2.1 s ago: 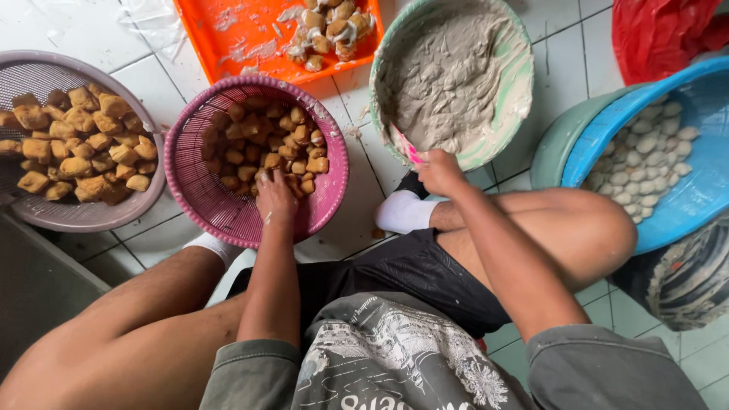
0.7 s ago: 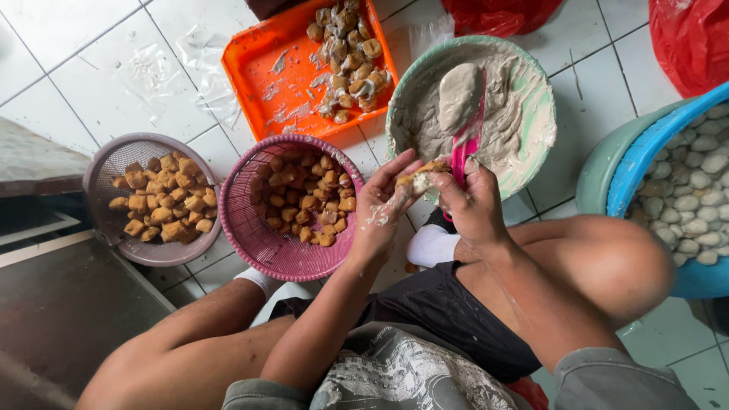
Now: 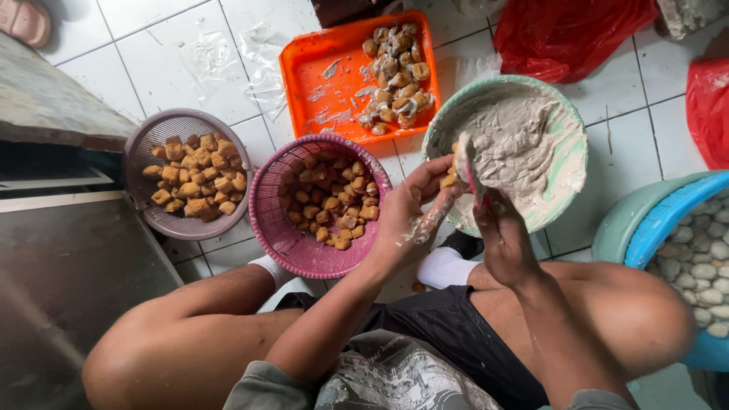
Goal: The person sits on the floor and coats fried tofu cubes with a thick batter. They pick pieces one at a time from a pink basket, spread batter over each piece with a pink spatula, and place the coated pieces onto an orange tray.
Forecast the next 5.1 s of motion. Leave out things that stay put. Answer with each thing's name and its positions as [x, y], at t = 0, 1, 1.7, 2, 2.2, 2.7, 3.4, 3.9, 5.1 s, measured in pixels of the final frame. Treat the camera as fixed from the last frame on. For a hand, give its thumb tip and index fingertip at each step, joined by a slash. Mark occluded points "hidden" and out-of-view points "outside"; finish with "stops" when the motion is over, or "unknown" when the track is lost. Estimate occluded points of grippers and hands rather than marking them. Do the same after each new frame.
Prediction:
pink spatula: [472, 177] [466, 186] [522, 157] [488, 175] [465, 193] [463, 174] [506, 176] [512, 174] [553, 170]
fried tofu cube: [452, 173] [418, 166] [403, 126] hidden hidden hidden hidden hidden hidden
fried tofu cube: hidden hidden hidden hidden hidden hidden hidden [366, 168] [497, 204]
left hand: [457, 193]/[453, 164] [428, 174]/[419, 147] [398, 140]/[372, 130] [336, 176]/[324, 167] [345, 214]/[326, 201] [342, 222]/[334, 215] [337, 219]/[331, 197] [363, 173]/[354, 157] [485, 199]/[489, 201]
right hand: [479, 206]/[471, 205] [477, 206]/[473, 188] [516, 186]/[497, 174] [496, 203]/[491, 185] [474, 209]/[478, 209] [470, 188]/[458, 185] [507, 203]/[500, 193] [491, 194]/[496, 200] [514, 203]/[520, 197]

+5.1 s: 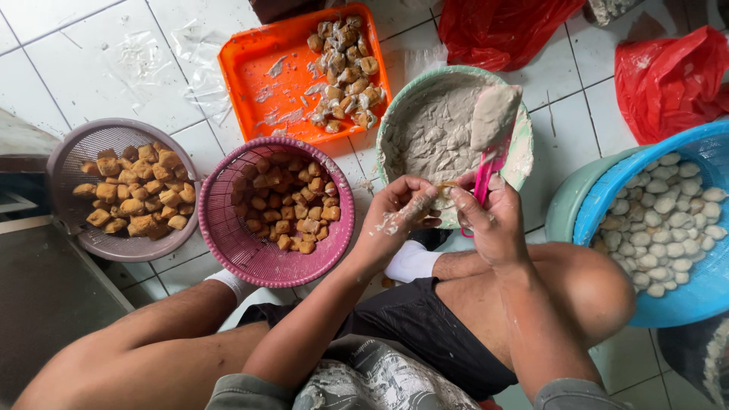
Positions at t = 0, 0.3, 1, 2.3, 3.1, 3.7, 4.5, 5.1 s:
pink spatula: [487, 157] [463, 173] [465, 174] [475, 158] [411, 186] [426, 155] [505, 153] [523, 158]
fried tofu cube: [444, 194] [432, 146] [439, 163] [357, 132] [302, 58] stops
fried tofu cube: hidden hidden hidden hidden hidden hidden [442, 181] [434, 168]
left hand: [427, 190]/[432, 191] [411, 148]/[413, 150] [430, 197]/[408, 128] [359, 143]/[359, 144] [305, 224]/[288, 205] [301, 219]/[292, 211] [426, 188]/[429, 185] [474, 203]/[469, 181]
right hand: [455, 192]/[461, 185] [471, 188]/[439, 195] [470, 191]/[478, 168] [474, 177]/[455, 167] [419, 201]/[421, 197] [429, 168]/[420, 166] [471, 188]/[477, 172] [489, 186]/[490, 185]

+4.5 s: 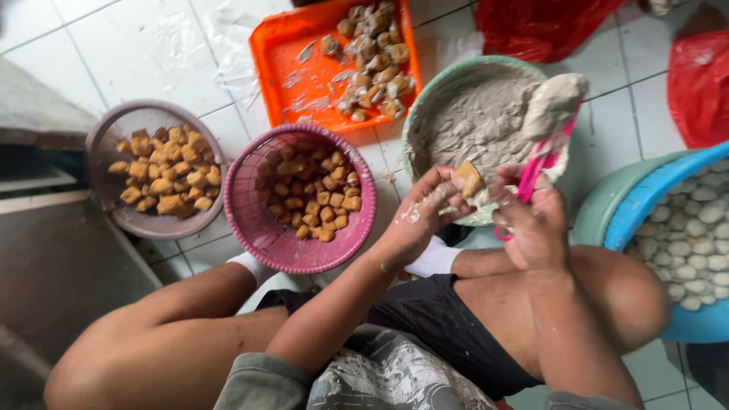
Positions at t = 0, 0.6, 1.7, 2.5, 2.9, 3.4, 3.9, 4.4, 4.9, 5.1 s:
pink spatula: [538, 154] [556, 160] [599, 129] [595, 119] [566, 145] [553, 156] [552, 157] [570, 161] [581, 144] [579, 146]
fried tofu cube: [468, 179] [460, 165] hidden [477, 139] [518, 158] [509, 170] [504, 180] hidden hidden hidden
left hand: [450, 185]/[454, 182] [501, 203]/[497, 180] [458, 161]/[462, 148] [480, 148]/[471, 139] [513, 174]/[507, 148] [507, 187]/[492, 169] [499, 194]/[490, 174] [296, 177]/[287, 181] [318, 211]/[306, 203] [347, 179]/[331, 171]
right hand: [499, 188]/[506, 172] [517, 187]/[518, 185] [581, 152]/[566, 150] [565, 148]/[561, 143] [513, 171]/[519, 158] [515, 182]/[510, 173] [510, 185]/[505, 177] [547, 171]/[537, 164] [558, 160]/[543, 154] [557, 164]/[542, 159]

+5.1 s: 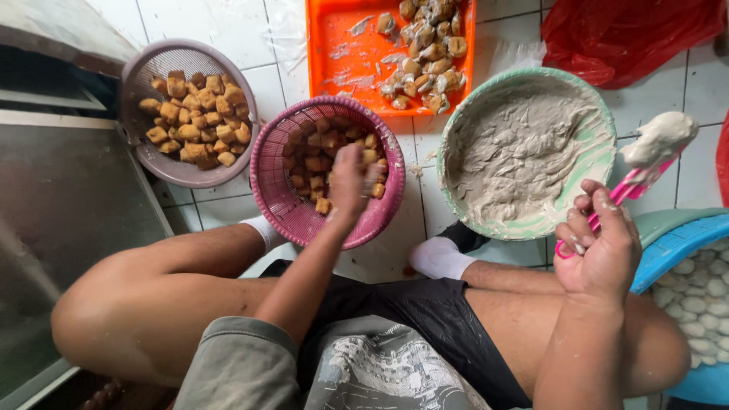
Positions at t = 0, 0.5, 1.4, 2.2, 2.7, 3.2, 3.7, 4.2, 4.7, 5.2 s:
pink spatula: [632, 182] [611, 185] [596, 190] [616, 179] [568, 160] [518, 155] [573, 175] [483, 199] [462, 185] [556, 189]
fried tofu cube: [369, 157] [533, 189] [533, 145] [576, 149] [499, 133] [466, 124] [389, 100] [383, 78] [377, 54] [377, 54]
left hand: [377, 165]/[363, 154] [558, 204]/[546, 187] [563, 139]/[544, 152] [528, 182]/[571, 131] [507, 157]/[508, 111] [469, 145]/[459, 102] [392, 86]/[358, 71] [352, 199]/[349, 182] [349, 193]/[344, 190] [456, 183]/[464, 164]
right hand: [604, 195]/[588, 187] [544, 221]/[573, 200] [600, 202]/[549, 203] [605, 200]/[624, 176] [577, 186]/[591, 172] [527, 186]/[517, 167] [560, 188]/[535, 184] [494, 216]/[497, 215] [463, 199]/[454, 194] [514, 213]/[519, 210]

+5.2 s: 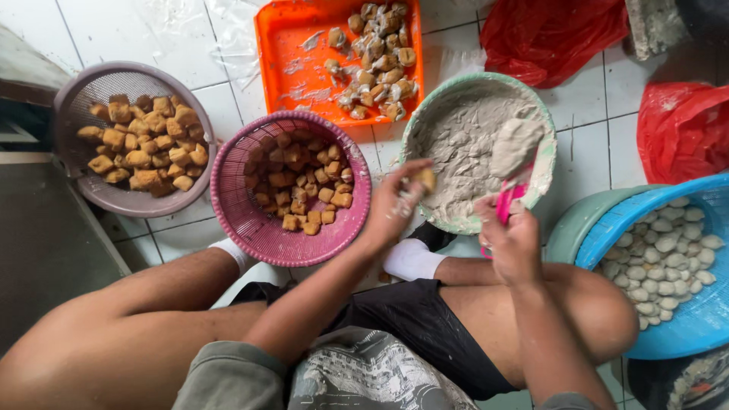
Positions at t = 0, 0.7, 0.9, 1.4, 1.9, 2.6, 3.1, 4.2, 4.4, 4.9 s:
pink spatula: [511, 182] [497, 185] [495, 187] [461, 193] [459, 184] [506, 172] [506, 164] [478, 170] [490, 179] [512, 169]
fried tofu cube: [425, 179] [453, 206] [439, 183] [420, 178] [390, 155] [352, 160] hidden hidden hidden hidden
fried tofu cube: hidden hidden hidden hidden hidden hidden hidden [322, 193] [421, 191] [457, 190]
left hand: [422, 185]/[427, 166] [440, 206]/[449, 206] [423, 186]/[431, 188] [398, 174]/[422, 158] [405, 176]/[366, 110] [361, 158]/[348, 150] [325, 205]/[314, 188] [325, 186]/[325, 181] [423, 189]/[421, 177] [455, 187]/[453, 173]
right hand: [478, 208]/[482, 205] [469, 203]/[466, 201] [475, 206]/[464, 205] [471, 209]/[469, 188] [470, 203]/[474, 182] [498, 188]/[482, 174] [494, 182]/[491, 172] [477, 190]/[476, 186] [459, 203]/[472, 197] [476, 203]/[489, 189]

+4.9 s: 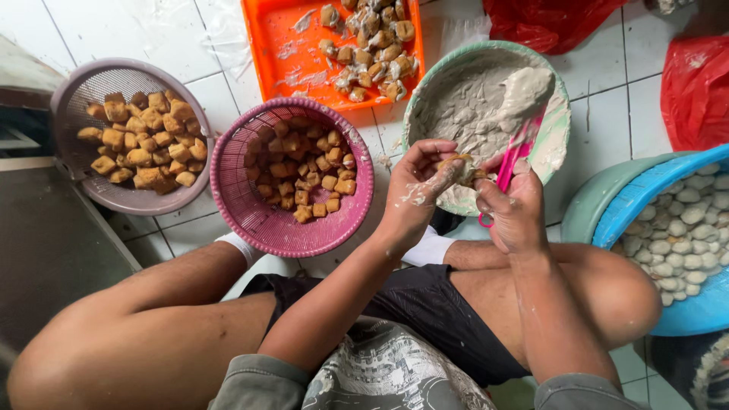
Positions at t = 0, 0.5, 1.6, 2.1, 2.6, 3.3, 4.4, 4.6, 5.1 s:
pink spatula: [516, 142] [532, 137] [536, 135] [588, 149] [566, 137] [558, 132] [525, 127] [525, 138] [505, 146]
fried tofu cube: [458, 169] [449, 137] [433, 103] [315, 53] hidden hidden hidden hidden hidden
fried tofu cube: hidden hidden hidden hidden hidden [452, 151] [498, 116] [498, 127] [453, 110]
left hand: [456, 165]/[453, 151] [456, 137]/[456, 134] [445, 126]/[436, 98] [320, 59]/[285, 29] [335, 190]/[325, 170] [447, 163]/[441, 151] [491, 142]/[494, 116] [476, 143]/[493, 102] [462, 129]/[457, 106]
right hand: [479, 181]/[493, 165] [511, 159]/[499, 162] [545, 155]/[550, 143] [599, 149]/[571, 146] [580, 140]/[552, 142] [542, 145]/[536, 155] [523, 164]/[498, 166] [529, 163]/[521, 157] [519, 163]/[530, 147]

